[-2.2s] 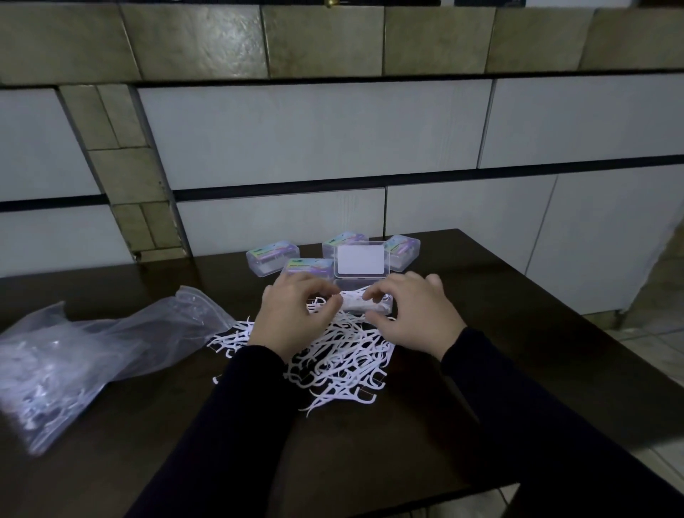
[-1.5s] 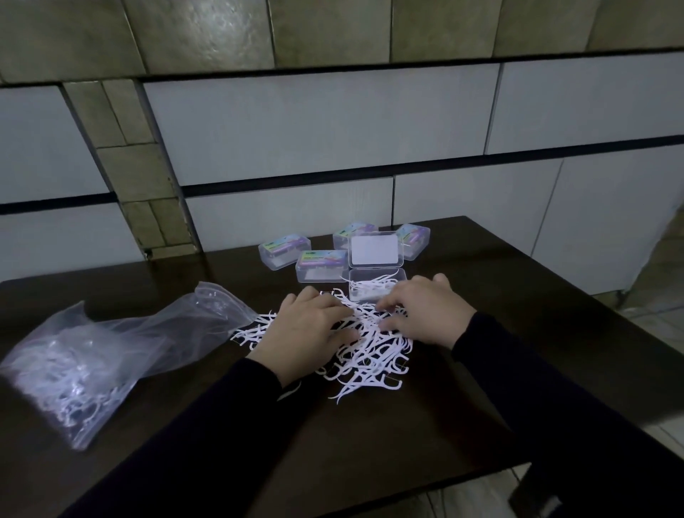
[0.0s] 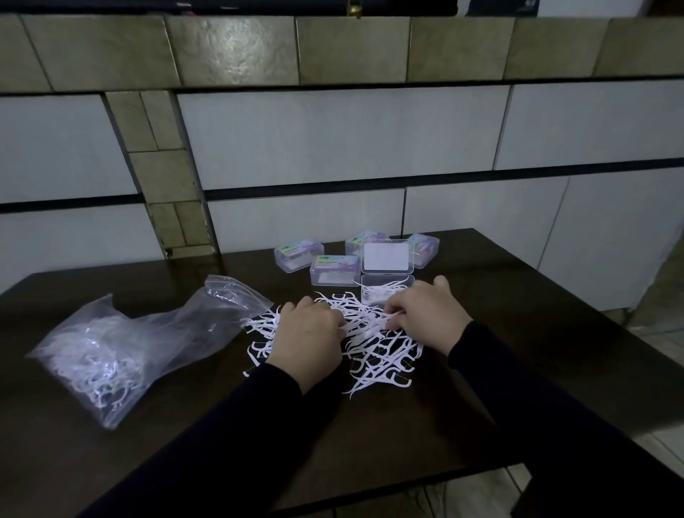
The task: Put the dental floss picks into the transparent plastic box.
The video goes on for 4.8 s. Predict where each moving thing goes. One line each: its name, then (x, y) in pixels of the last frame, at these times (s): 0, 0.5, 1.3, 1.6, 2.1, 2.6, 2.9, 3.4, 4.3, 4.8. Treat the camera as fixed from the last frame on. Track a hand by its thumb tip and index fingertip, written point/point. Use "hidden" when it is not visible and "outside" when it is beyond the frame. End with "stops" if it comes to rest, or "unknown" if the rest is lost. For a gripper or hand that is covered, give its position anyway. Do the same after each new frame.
small bunch of white floss picks: (361, 318) (367, 283) (388, 268) (392, 272) (394, 277) (388, 287) (388, 287) hidden hidden hidden
left hand: (348, 320)/(344, 318) (357, 285)/(356, 289) (378, 257)/(380, 261) (380, 262)/(375, 259) (389, 269)/(382, 254) (363, 261)/(362, 264) (365, 278)/(359, 286) (417, 279)/(422, 275) (392, 279)/(397, 276) (379, 274)/(382, 270)
right hand: (379, 314)/(380, 307) (391, 287)/(389, 280) (388, 271)/(386, 267) (397, 274)/(404, 256) (398, 296)/(404, 259) (396, 295)/(404, 261) (398, 296)/(404, 261) (403, 295)/(404, 263) (397, 294)/(405, 260) (398, 294)/(409, 258)

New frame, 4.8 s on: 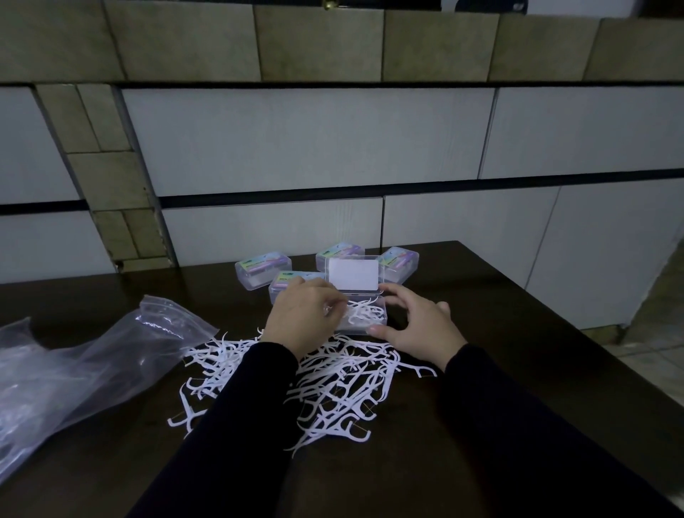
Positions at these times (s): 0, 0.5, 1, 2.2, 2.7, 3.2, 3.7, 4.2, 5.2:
small bunch of white floss picks: hidden hidden hidden (356, 364) (352, 360) (335, 343) (327, 336) (326, 302) (354, 293)
left hand: (345, 296)/(350, 291) (359, 301)/(356, 302) (352, 299)/(361, 295) (344, 388)/(339, 365) (332, 361)/(333, 345) (300, 333)/(303, 330) (291, 329)/(293, 336) (293, 307)/(295, 300) (344, 290)/(344, 281)
right hand: (368, 319)/(381, 276) (368, 319)/(382, 275) (367, 320)/(379, 276) (375, 363)/(353, 339) (368, 352)/(369, 341) (364, 334)/(363, 323) (350, 335)/(360, 318) (352, 301)/(356, 293) (348, 293)/(348, 298)

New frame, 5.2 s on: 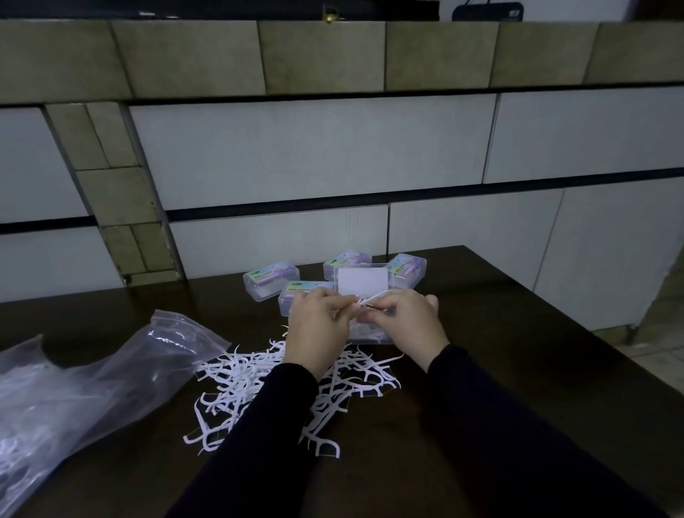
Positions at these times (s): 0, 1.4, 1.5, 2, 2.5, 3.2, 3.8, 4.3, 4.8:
small bunch of white floss picks: (364, 302) (367, 314) (367, 316) (368, 315) hidden hidden hidden hidden hidden
left hand: (354, 300)/(354, 290) (363, 318)/(352, 309) (362, 323)/(349, 313) (353, 313)/(353, 312) (367, 313)/(390, 299) (378, 319)/(380, 318) (362, 315)/(375, 304) (365, 314)/(377, 305) (333, 320)/(337, 324)
right hand: (358, 302)/(358, 307) (373, 320)/(388, 285) (371, 330)/(389, 279) (372, 330)/(397, 275) (366, 333)/(391, 278) (368, 331)/(389, 279) stops

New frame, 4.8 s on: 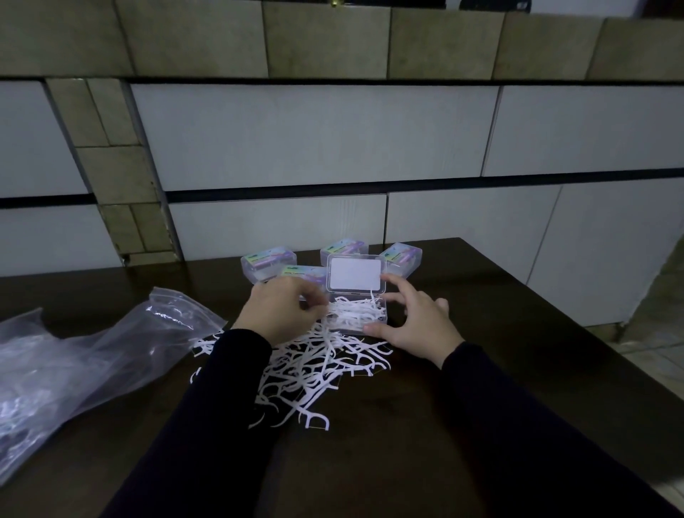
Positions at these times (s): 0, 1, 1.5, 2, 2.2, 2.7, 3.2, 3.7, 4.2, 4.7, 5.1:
white floss pick: hidden hidden hidden hidden hidden (395, 314) (395, 314) (394, 322) (393, 321) (389, 294) (358, 305)
left hand: (328, 303)/(332, 307) (365, 302)/(376, 297) (361, 309)/(370, 310) (364, 302)/(373, 291) (351, 305)/(366, 287) (346, 293)/(347, 291) (356, 310)/(356, 300) (340, 299)/(351, 297) (353, 323)/(332, 285) (356, 324)/(340, 307) (362, 332)/(337, 299)
right hand: (361, 319)/(382, 269) (359, 317)/(381, 269) (360, 316)/(381, 269) (361, 316)/(382, 267) (361, 317)/(381, 268) (361, 319)/(383, 268) (369, 320)/(385, 270) (396, 320)/(405, 319) (403, 326)/(414, 319) (400, 298)/(400, 288) (354, 293)/(357, 289)

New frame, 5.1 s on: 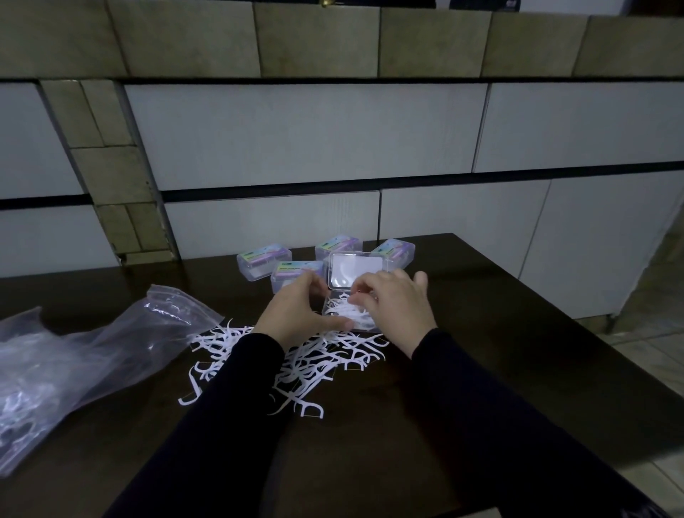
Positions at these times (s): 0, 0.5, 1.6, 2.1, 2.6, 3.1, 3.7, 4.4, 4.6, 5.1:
small bunch of white floss picks: hidden hidden (339, 343) (340, 342) (345, 341) (343, 338) (348, 301) (355, 257) (357, 274) (367, 289)
left hand: (356, 325)/(331, 293) (354, 323)/(326, 278) (342, 367)/(326, 321) (329, 342)/(324, 336) (335, 345)/(328, 337) (327, 335)/(327, 329) (330, 298)/(330, 292) (357, 259)/(360, 257) (358, 272)/(357, 270) (368, 291)/(360, 283)
right hand: (348, 287)/(351, 284) (374, 289)/(375, 286) (343, 343)/(348, 319) (354, 341)/(351, 325) (364, 340)/(367, 332) (367, 333)/(368, 325) (363, 299)/(367, 292) (347, 286)/(343, 284) (346, 290)/(348, 285) (372, 285)/(372, 269)

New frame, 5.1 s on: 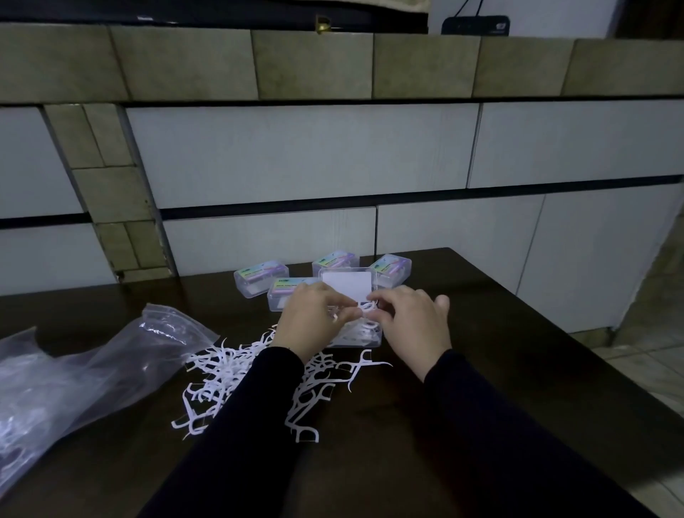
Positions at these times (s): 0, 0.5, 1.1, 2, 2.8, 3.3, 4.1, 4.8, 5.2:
small bunch of white floss picks: (362, 307) (353, 314) (348, 315) (351, 317) (351, 317) (351, 317) hidden hidden hidden
left hand: (364, 308)/(356, 300) (342, 300)/(333, 308) (334, 310)/(335, 304) (319, 299)/(319, 297) (337, 317)/(339, 313) (340, 315)/(342, 307) (333, 360)/(334, 360) (332, 353)/(327, 349) (332, 348)/(330, 342)
right hand: (368, 302)/(368, 286) (374, 301)/(374, 289) (363, 304)/(364, 299) (344, 319)/(359, 284) (351, 331)/(368, 293) (353, 332)/(370, 294) (361, 357)/(344, 337) (370, 365)/(376, 355) (375, 357)/(373, 357)

